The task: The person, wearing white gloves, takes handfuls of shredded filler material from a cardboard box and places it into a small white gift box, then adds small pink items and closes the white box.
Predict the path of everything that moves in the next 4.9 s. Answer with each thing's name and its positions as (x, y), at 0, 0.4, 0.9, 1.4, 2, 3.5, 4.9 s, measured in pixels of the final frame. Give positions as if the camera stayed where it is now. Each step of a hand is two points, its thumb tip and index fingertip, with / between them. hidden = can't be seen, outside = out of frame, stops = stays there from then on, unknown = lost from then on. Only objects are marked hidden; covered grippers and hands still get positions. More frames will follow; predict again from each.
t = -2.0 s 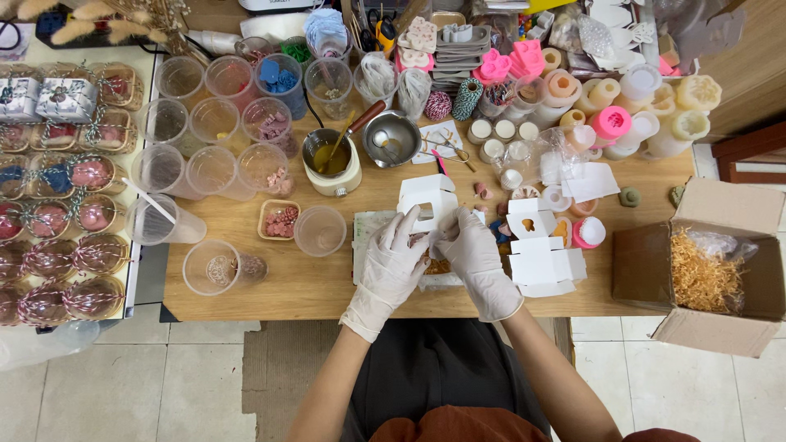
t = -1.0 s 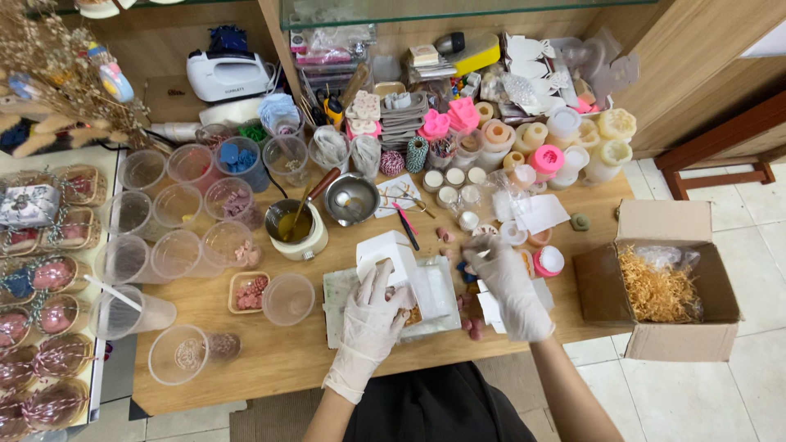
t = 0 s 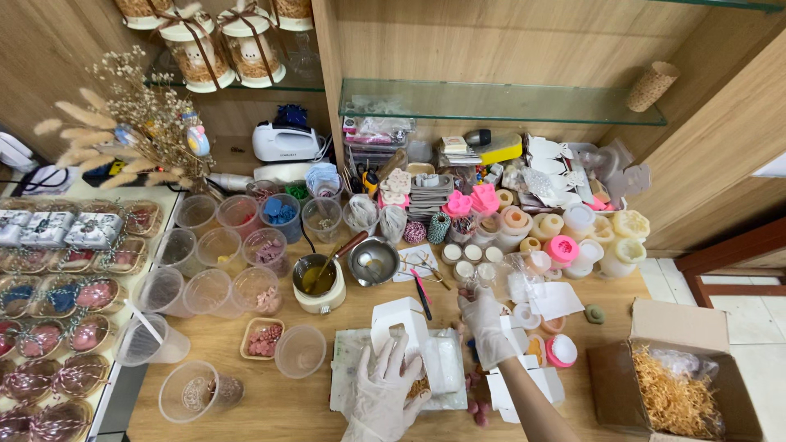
small pink wax piece: (465, 293) (464, 324) (421, 358) (421, 355) stops
small white paper liner: (564, 349) (564, 349) (564, 349) (564, 349) (574, 333) (572, 317) (414, 366)
left hand: (426, 396)/(417, 361) (415, 401)/(409, 377) (417, 395)/(410, 379) (422, 398)/(414, 378) (408, 404)/(407, 387) (406, 379)/(391, 356) (412, 375)/(404, 358)
right hand: (461, 295)/(460, 288) (470, 320)/(465, 316) (425, 367)/(422, 353) (419, 358)/(422, 346) (581, 330)/(592, 322) (579, 317)/(578, 308) (413, 371)/(425, 363)

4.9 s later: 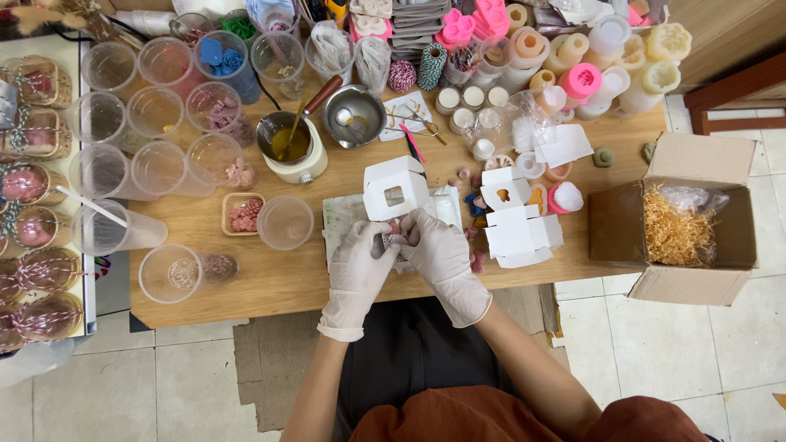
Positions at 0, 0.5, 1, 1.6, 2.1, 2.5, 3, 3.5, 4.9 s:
small pink wax piece: hidden hidden hidden (473, 192) (450, 250) (450, 247) (419, 246) (417, 241) (388, 244)
small white paper liner: (395, 239) (397, 244) (400, 237) (397, 243) (407, 255) (415, 259) (394, 253) (392, 246) hidden
left hand: (395, 247)/(385, 231) (393, 241)/(376, 213) (393, 240)/(370, 202) (391, 249)/(368, 216) (403, 253)/(388, 248) (393, 249)/(384, 231) stops
right hand: (396, 243)/(409, 234) (491, 179)/(494, 170) (476, 193)/(484, 167) (476, 195)/(470, 189) (421, 258)/(429, 247) (423, 249)/(428, 247) (395, 249)/(405, 244) (397, 246)/(411, 236) (395, 254)/(389, 233)

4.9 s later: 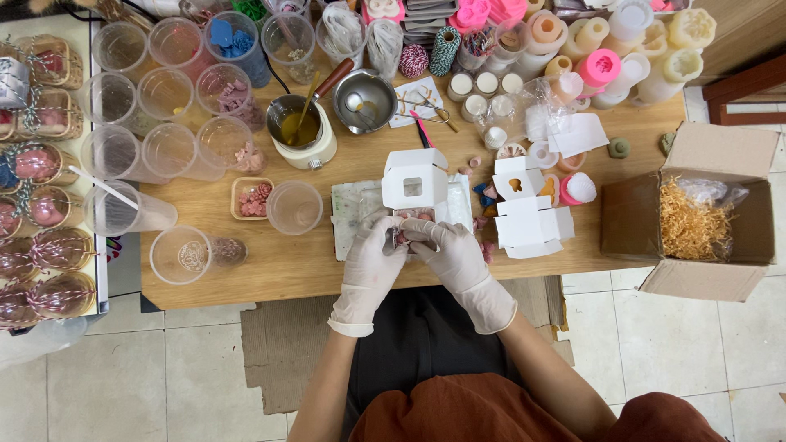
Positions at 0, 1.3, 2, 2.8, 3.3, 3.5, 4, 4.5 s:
small white paper liner: (581, 187) (581, 187) (586, 186) (593, 196) (565, 227) (498, 251) (430, 249) (430, 245)
left hand: (404, 246)/(397, 220) (415, 249)/(414, 235) (409, 244)/(409, 231) (428, 238)/(428, 215) (432, 223)/(436, 197) (430, 236)/(426, 231) (423, 229)/(429, 213) (424, 233)/(427, 227)
right hand: (410, 245)/(404, 223) (465, 231)/(456, 223) (592, 195)/(611, 188) (605, 192)/(608, 187) (563, 222)/(567, 219) (504, 243)/(505, 238) (433, 242)/(440, 236) (435, 239)/(441, 226)

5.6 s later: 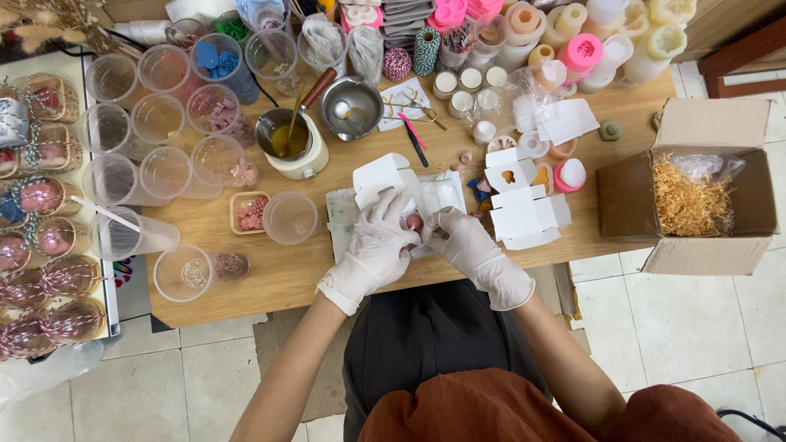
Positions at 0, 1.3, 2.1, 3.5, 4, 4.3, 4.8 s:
small white paper liner: (420, 247) hidden hidden (412, 232) stops
left hand: (404, 252)/(414, 245) (411, 255)/(404, 247) (395, 224)/(387, 208) (404, 280)/(384, 249) (398, 281)/(377, 252) stops
right hand: (431, 241)/(430, 234) (421, 244)/(426, 230) (420, 242)/(428, 229) (483, 174)/(474, 163) (485, 189)/(484, 195) (494, 187)/(489, 183) (465, 226)/(465, 222)

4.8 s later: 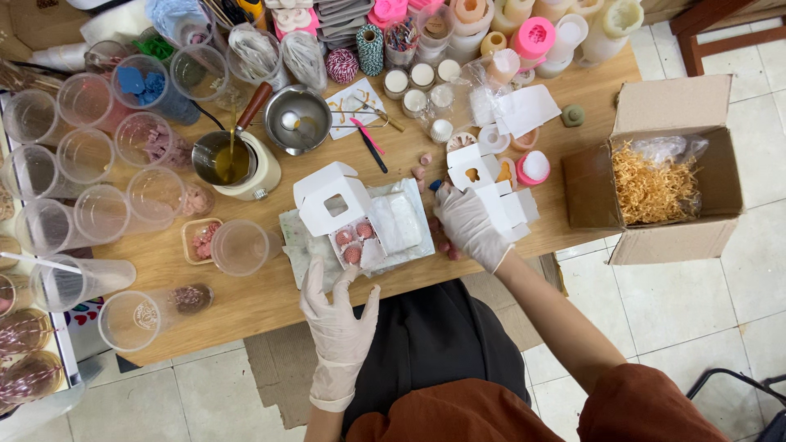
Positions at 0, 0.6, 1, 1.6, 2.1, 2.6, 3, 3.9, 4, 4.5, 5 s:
white gift box with window lid: (343, 220) (343, 220) (343, 220) (343, 220) (344, 219) (352, 216) (354, 214) (362, 213) (361, 212) (360, 213) (365, 222)
small pink wax piece: hidden hidden (467, 190) (440, 229) (381, 245) stops
left hand: (375, 289)/(352, 267) (373, 291)/(350, 269) (365, 294)/(342, 272) (378, 296)/(353, 272) (386, 287)/(371, 264) (370, 265)/(358, 243) (368, 252)/(365, 237) (370, 244)/(365, 214) (377, 247)/(370, 219) (379, 254)/(332, 220) (382, 257)/(345, 226)
right hand: (443, 224)/(443, 220) (457, 220)/(456, 212) (460, 199)/(468, 188) (454, 225)/(447, 220) (386, 247)/(386, 237) (402, 232)/(399, 214) (392, 248)/(382, 232) (406, 223)/(400, 206) (403, 221)/(398, 209) (414, 202)/(412, 178) (391, 194)/(392, 189)

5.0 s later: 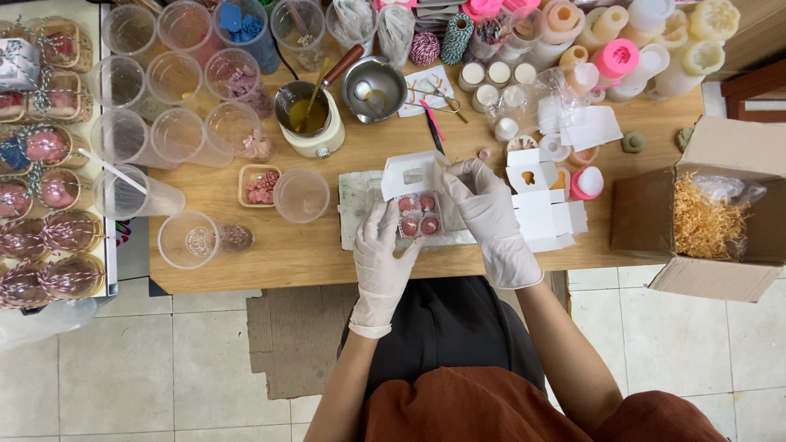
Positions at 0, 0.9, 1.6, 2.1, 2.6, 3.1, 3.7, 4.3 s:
right hand: (446, 178)/(446, 174) (444, 207)/(445, 176) (448, 196)/(438, 178) (448, 193)/(444, 179) (444, 192)/(447, 186) (427, 221)/(441, 173) (395, 219)/(406, 194) (394, 213)/(400, 194)

